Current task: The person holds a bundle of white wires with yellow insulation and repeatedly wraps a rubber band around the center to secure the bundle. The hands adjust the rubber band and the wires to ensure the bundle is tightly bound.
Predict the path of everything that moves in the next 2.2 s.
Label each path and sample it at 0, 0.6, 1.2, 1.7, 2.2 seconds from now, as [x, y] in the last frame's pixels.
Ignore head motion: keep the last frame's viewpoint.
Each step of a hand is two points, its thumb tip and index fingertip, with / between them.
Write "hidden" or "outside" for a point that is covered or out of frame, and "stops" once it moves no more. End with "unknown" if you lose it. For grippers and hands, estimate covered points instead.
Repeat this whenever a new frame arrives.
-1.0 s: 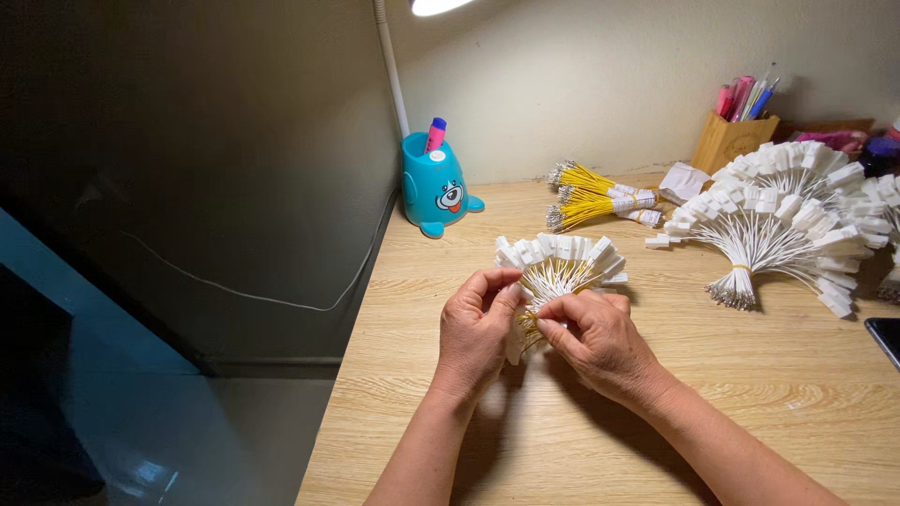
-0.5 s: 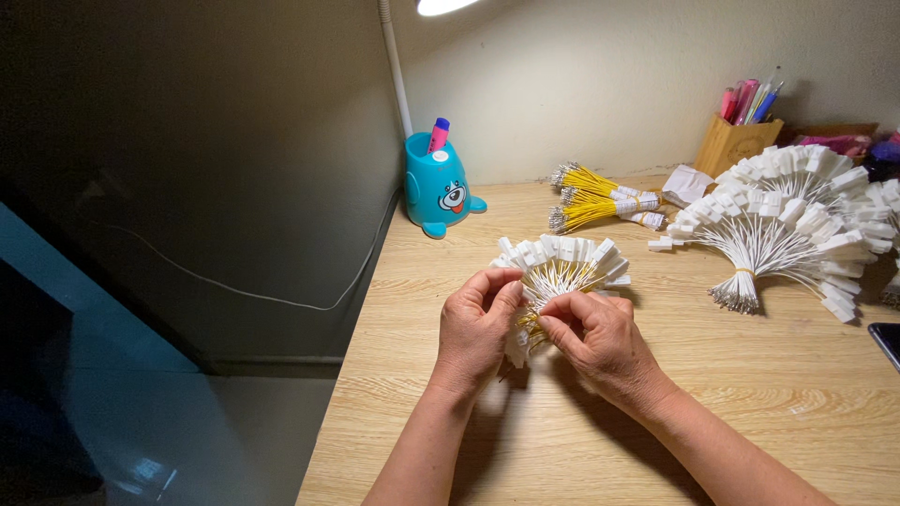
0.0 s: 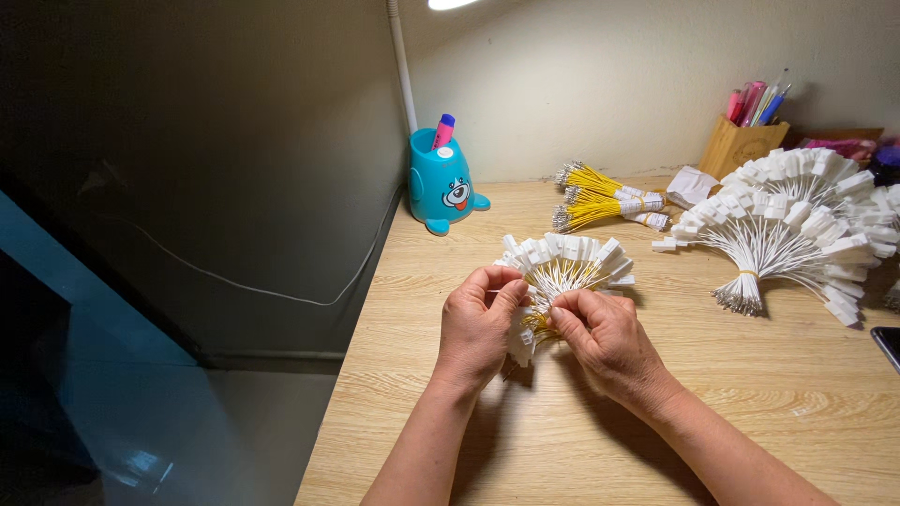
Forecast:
left hand: [524, 281]/[522, 276] [527, 275]/[525, 271] [537, 276]/[535, 271] [546, 282]/[542, 276] [546, 284]/[542, 277]

